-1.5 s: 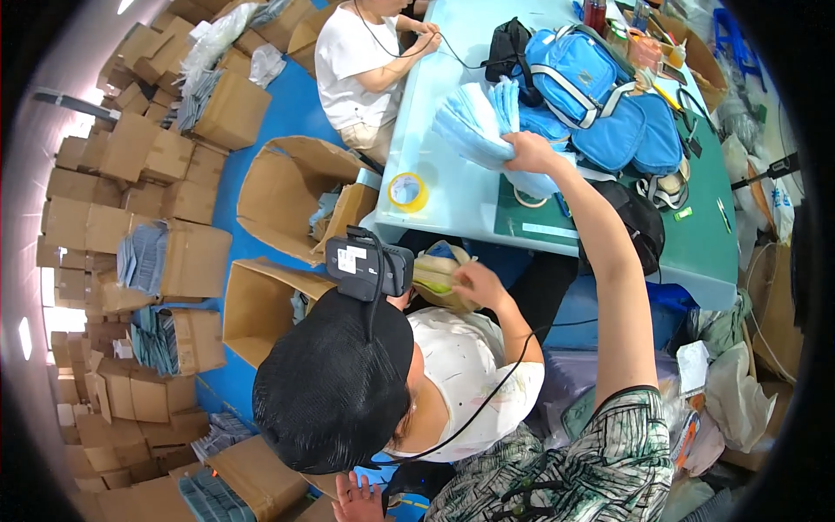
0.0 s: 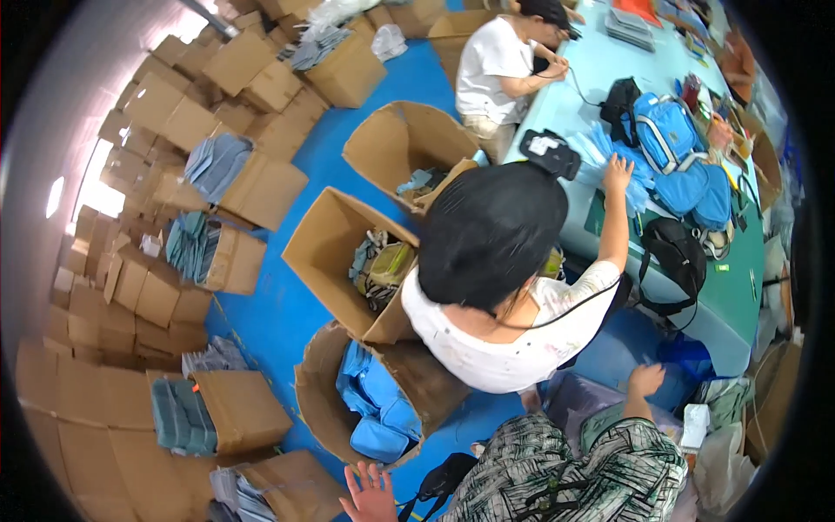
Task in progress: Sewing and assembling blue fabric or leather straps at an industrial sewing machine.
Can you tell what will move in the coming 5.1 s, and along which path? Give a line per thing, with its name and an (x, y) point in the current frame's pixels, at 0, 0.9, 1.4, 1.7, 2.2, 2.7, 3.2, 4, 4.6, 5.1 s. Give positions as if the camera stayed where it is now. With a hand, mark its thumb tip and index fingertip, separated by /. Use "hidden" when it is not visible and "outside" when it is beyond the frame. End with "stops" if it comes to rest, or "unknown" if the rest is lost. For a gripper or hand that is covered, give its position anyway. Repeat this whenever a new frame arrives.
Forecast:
left hand: (337, 500)/(350, 467) outside outside outside outside unknown
right hand: (649, 366)/(659, 365) (457, 443)/(460, 441) (339, 453)/(339, 451) outside outside outside outside unknown

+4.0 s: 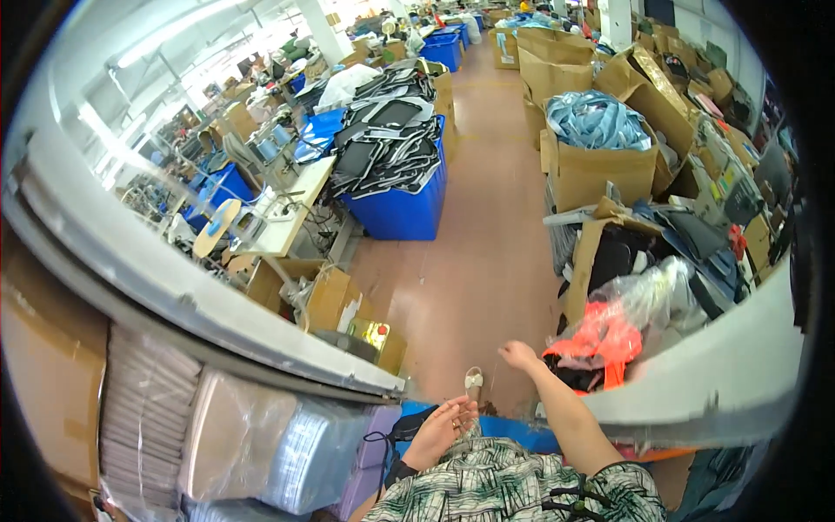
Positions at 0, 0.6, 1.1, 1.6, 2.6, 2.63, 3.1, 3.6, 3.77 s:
left hand: (457, 407)/(468, 399) (484, 214)/(492, 213) (487, 126)/(492, 126) (491, 88)/(496, 89) (485, 50)/(488, 50) (485, 50)/(488, 50) (466, 42)/(468, 43) (445, 39)/(447, 40) (439, 41)/(440, 42)
right hand: (504, 356)/(509, 359) (550, 310)/(546, 314) (533, 176)/(537, 183) (535, 159)/(539, 164) (523, 94)/(526, 97) (523, 93)/(526, 95) (518, 75)/(520, 77) (507, 66)/(509, 68) (506, 65)/(508, 67)

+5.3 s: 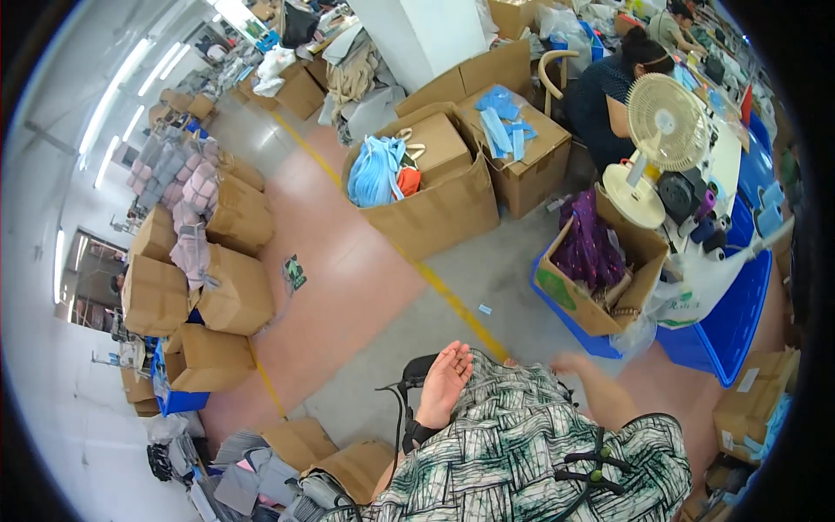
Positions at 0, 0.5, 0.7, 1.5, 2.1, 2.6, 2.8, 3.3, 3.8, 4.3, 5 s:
stack of light blue zippered fabric strips: (496, 132) (496, 132) (496, 132) (502, 127) (517, 122) (508, 78) (499, 72) (417, 93) (355, 177) (344, 181) (279, 203)
single light blue zippered fabric strip: (518, 144) (518, 144) (518, 144) (518, 144) (528, 123) (538, 104) (525, 90) (447, 105) (388, 151) (379, 145) (298, 196)
left hand: (451, 350)/(459, 342) (441, 198)/(449, 195) (445, 167)/(453, 168) (452, 108)/(471, 126) (449, 99)/(471, 117) (445, 81)/(463, 93) (439, 88)/(455, 95) (416, 125)/(430, 129) (376, 186)/(383, 188) (363, 188)/(368, 189) (297, 208)/(302, 207)
right hand: (558, 375)/(560, 372) (512, 231)/(517, 230) (519, 200)/(527, 192) (513, 157)/(516, 155) (519, 152)/(523, 152) (517, 109)/(523, 108) (506, 95)/(513, 95) (436, 130)/(431, 124) (394, 150)/(390, 146) (390, 142)/(379, 126) (307, 199)/(294, 203)

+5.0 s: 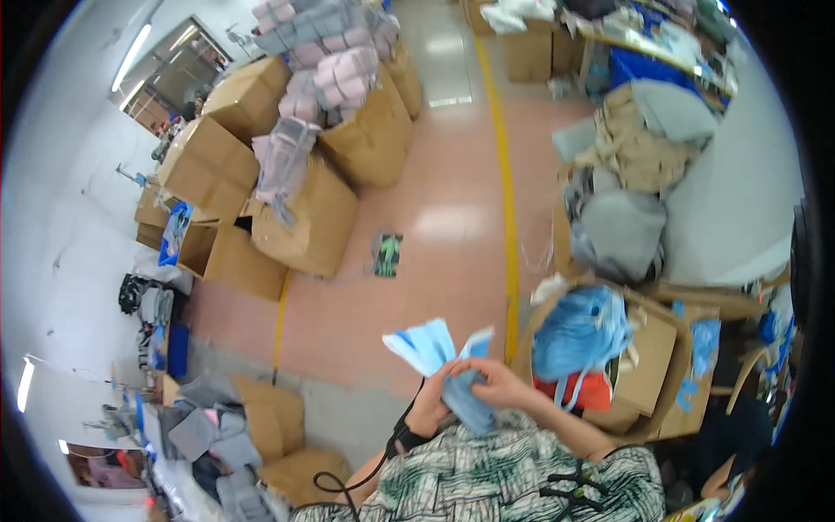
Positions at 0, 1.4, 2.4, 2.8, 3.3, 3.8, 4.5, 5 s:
stack of light blue zippered fabric strips: (441, 368) (434, 34) outside outside outside outside outside outside
single light blue zippered fabric strip: (472, 359) (528, 86) (476, 1) outside outside outside outside outside
left hand: (455, 363)/(462, 359) (444, 26)/(449, 31) outside outside outside outside outside outside
right hand: (482, 388)/(461, 376) (521, 74)/(514, 75) outside outside outside outside outside outside

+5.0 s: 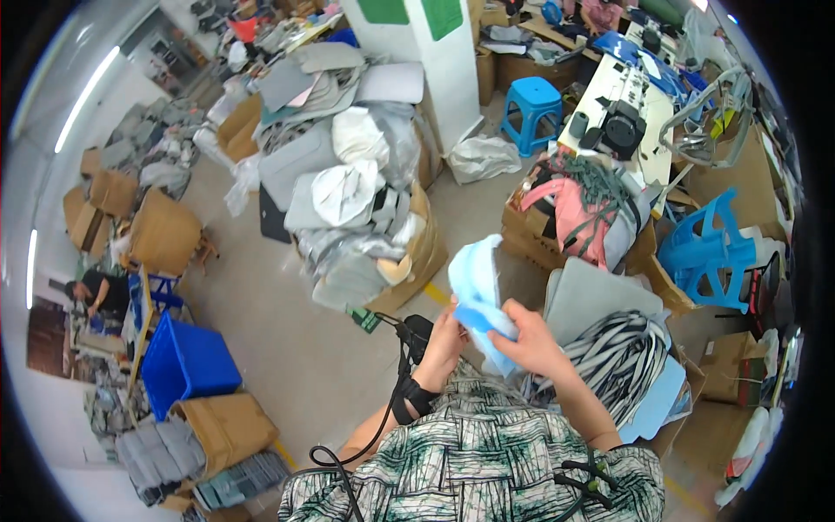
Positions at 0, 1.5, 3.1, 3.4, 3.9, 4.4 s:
stack of light blue zippered fabric strips: (479, 294) (530, 87) (608, 61) (616, 71) (622, 87) (622, 75)
single light blue zippered fabric strip: (483, 326) (525, 84) (602, 50) (606, 62) (593, 75) (579, 50)
left hand: (457, 303)/(473, 304) (479, 85)/(480, 94) (559, 60)/(554, 69) (629, 61)/(629, 76) (623, 81)/(633, 80) (591, 57)/(588, 58)
right hand: (494, 338)/(504, 325) (522, 80)/(525, 85) (601, 46)/(604, 53) (603, 58)/(609, 66) (589, 77)/(601, 77) (581, 51)/(587, 49)

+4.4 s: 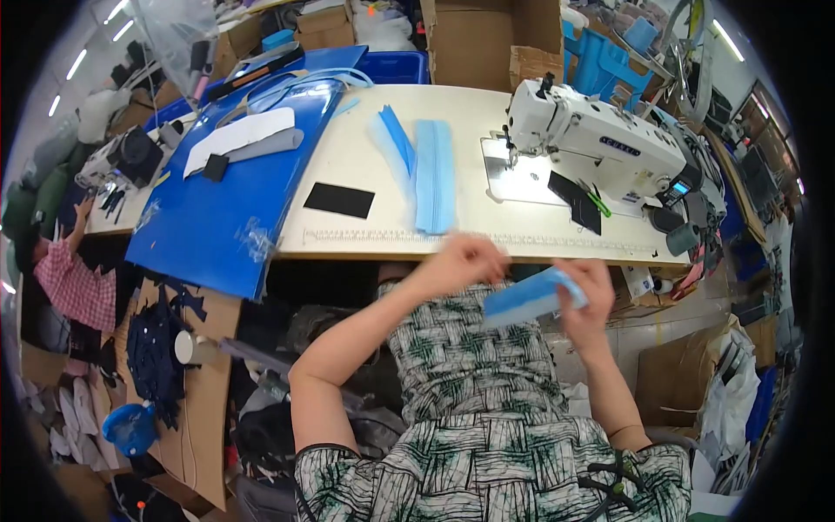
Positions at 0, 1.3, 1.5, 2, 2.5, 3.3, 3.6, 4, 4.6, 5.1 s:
single light blue zippered fabric strip: (532, 296) (538, 243) (543, 242) (524, 373) (518, 319) (501, 211) (501, 203) (500, 209) (500, 213) (513, 215)
left hand: (499, 261)/(500, 270) (528, 194)/(519, 190) (512, 200)/(500, 195) (530, 369)/(535, 351) (526, 331)/(527, 323) (517, 207)/(515, 210) (513, 176)/(511, 181) (501, 173)/(496, 172) (487, 172)/(484, 169) (490, 201)/(488, 176)
right hand: (562, 284)/(560, 263) (558, 307)/(557, 284) (580, 287)/(580, 272) (588, 374)/(598, 360) (634, 488)/(650, 489) (746, 302)/(750, 313) (655, 254)/(650, 218) (515, 236)/(529, 232) (523, 246)/(529, 232) (554, 256)/(557, 245)

